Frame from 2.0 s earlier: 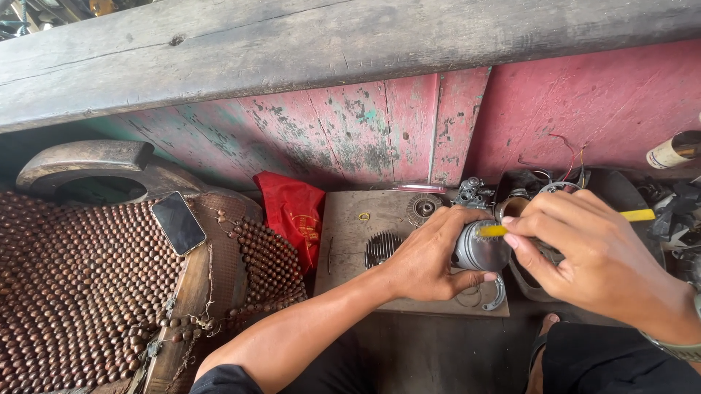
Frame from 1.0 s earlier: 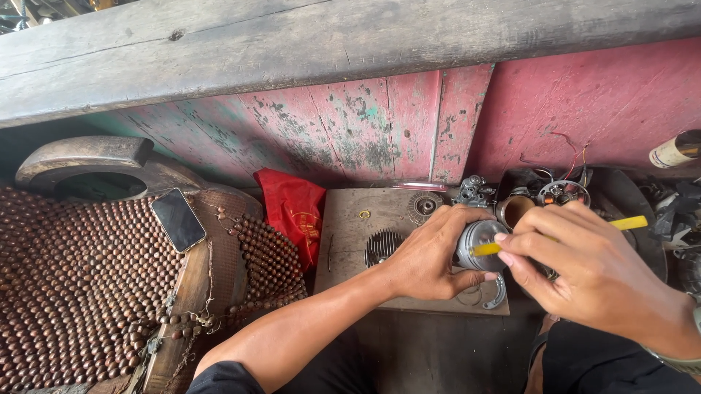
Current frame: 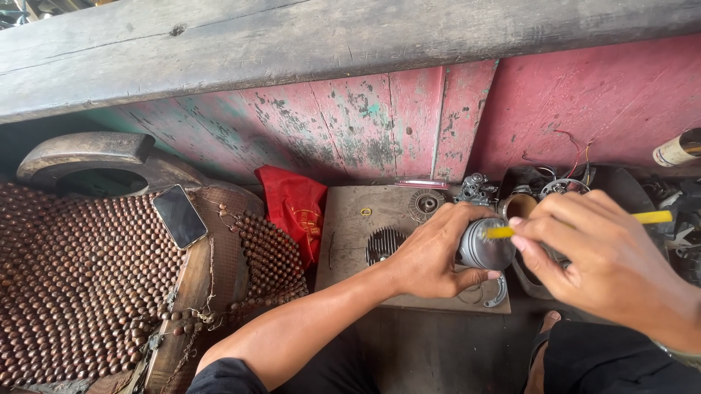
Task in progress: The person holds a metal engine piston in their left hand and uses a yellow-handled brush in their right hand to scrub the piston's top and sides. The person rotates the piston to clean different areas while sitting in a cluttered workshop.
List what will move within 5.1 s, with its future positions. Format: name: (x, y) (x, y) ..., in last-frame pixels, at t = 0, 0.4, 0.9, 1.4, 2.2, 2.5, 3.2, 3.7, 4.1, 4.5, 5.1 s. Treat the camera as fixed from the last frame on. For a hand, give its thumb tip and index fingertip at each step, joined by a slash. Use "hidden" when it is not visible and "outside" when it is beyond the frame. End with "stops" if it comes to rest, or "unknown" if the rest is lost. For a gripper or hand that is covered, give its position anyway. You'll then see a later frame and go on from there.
yellow-handled brush: (577, 225) (577, 226) (568, 234) (575, 230) (576, 229) (566, 239) (573, 231) (563, 242) (569, 237) stops
right hand: (520, 236)/(518, 235) (519, 239)/(519, 237) (513, 251)/(515, 253) (516, 245)/(520, 247) (517, 244)/(519, 245) (511, 257)/(510, 257) (516, 247)/(518, 248) (508, 263)/(510, 262) (512, 254)/(514, 255) stops

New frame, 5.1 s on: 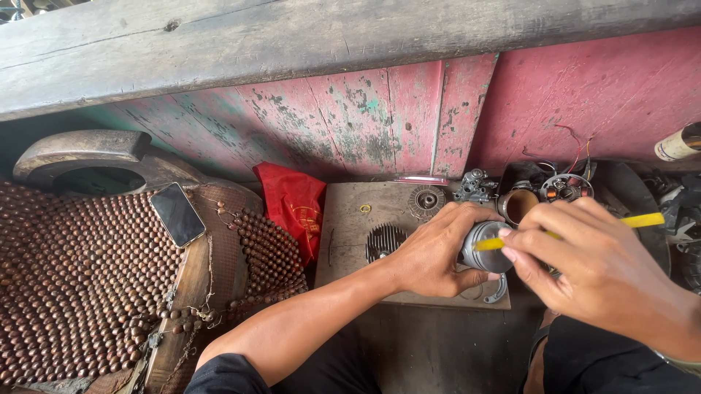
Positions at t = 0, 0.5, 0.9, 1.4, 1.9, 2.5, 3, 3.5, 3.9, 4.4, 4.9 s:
right hand: (512, 249)/(512, 250) (520, 237)/(520, 239) (518, 238)/(520, 240) (515, 242)/(517, 245) (506, 255)/(510, 256) (508, 254)/(509, 256) (515, 239)/(519, 241) (513, 241)/(519, 246) (513, 240)/(515, 242) (507, 254)/(513, 256) (502, 259)/(511, 263)

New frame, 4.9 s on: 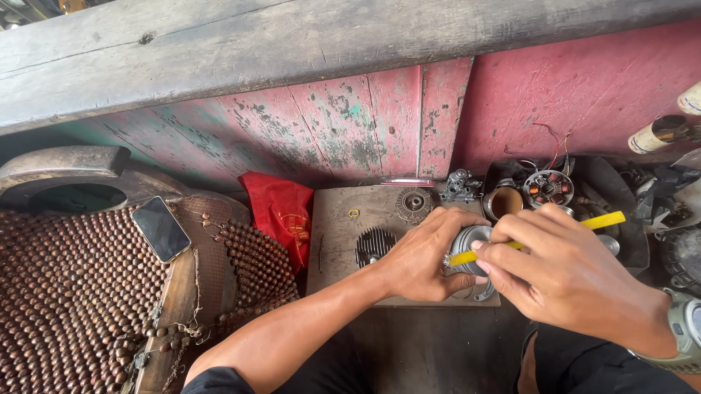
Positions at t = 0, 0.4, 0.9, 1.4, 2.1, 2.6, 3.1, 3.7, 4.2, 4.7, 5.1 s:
yellow-handled brush: (536, 239) (534, 240) (537, 239) (541, 233) (539, 240) (530, 245) (530, 245) (549, 227) (548, 227) (541, 234) (539, 241)
right hand: (484, 260)/(493, 263) (483, 262)/(490, 262) (485, 261)/(490, 260) (487, 257)/(492, 257) (484, 264)/(493, 264) (479, 270)/(480, 263) (478, 270)/(484, 265) (495, 249)/(498, 247) (493, 247)/(497, 245) (490, 256)/(494, 257) (484, 264)/(491, 264)

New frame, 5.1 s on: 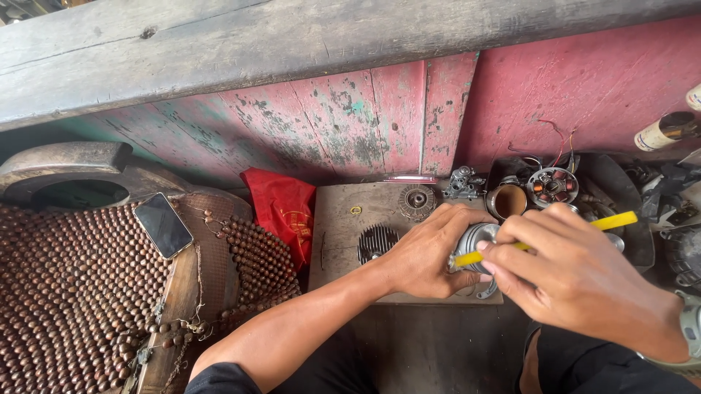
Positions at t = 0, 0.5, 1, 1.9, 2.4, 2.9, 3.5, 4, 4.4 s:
yellow-handled brush: (544, 239) (551, 231) (558, 224) (563, 222) (553, 231) (545, 241) (551, 234) (557, 227) (558, 227)
right hand: (489, 262)/(495, 262) (495, 253)/(500, 254) (504, 240)/(506, 241) (505, 237)/(511, 240) (494, 254)/(499, 253) (491, 265)/(498, 266) (494, 255)/(499, 256) (498, 244)/(503, 245) (498, 248)/(502, 251)

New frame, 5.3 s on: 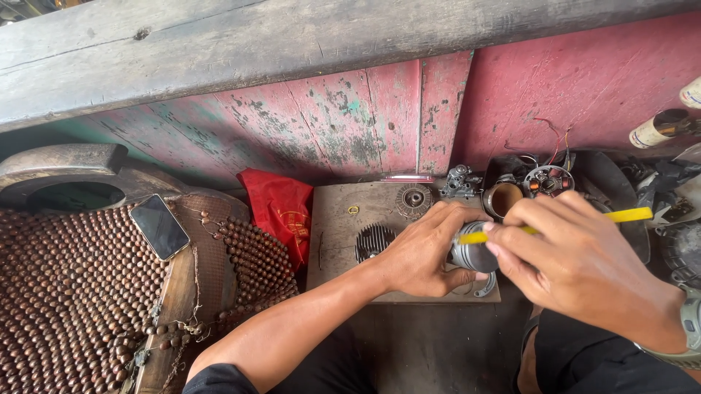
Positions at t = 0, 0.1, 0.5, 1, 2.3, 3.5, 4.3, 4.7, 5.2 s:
yellow-handled brush: (553, 227) (539, 238) (537, 239) (559, 225) (543, 236) (557, 220) (553, 223) stops
right hand: (494, 243)/(501, 245) (487, 262)/(491, 261) (485, 261)/(486, 258) (498, 241)/(503, 240) (488, 258)/(494, 259) (498, 236)/(504, 237) (493, 241)/(499, 242) stops

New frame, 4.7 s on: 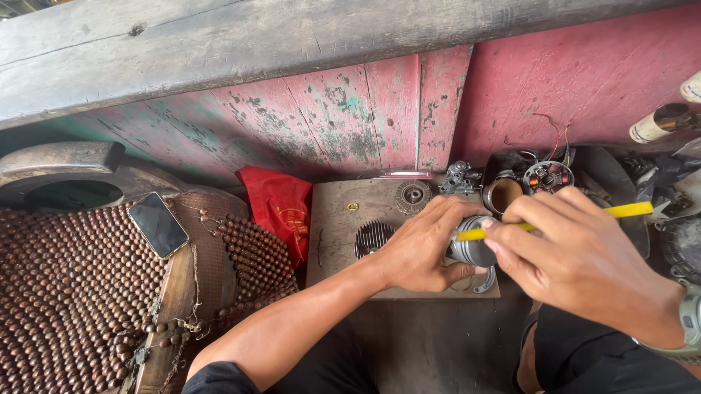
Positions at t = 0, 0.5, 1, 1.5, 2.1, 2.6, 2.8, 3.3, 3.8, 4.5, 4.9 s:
yellow-handled brush: (553, 222) (552, 222) (537, 236) (541, 239) (568, 214) (550, 233) (562, 218) (564, 220) (557, 237) (565, 225) (555, 231)
right hand: (492, 238)/(501, 242) (493, 239)/(499, 241) (476, 262)/(486, 255) (480, 260)/(487, 254) (507, 226)/(516, 223) (492, 245)/(501, 246) (504, 226)/(513, 224) (504, 224)/(515, 227) (495, 248)/(502, 245) (510, 231)/(509, 230) (500, 245)/(502, 241)

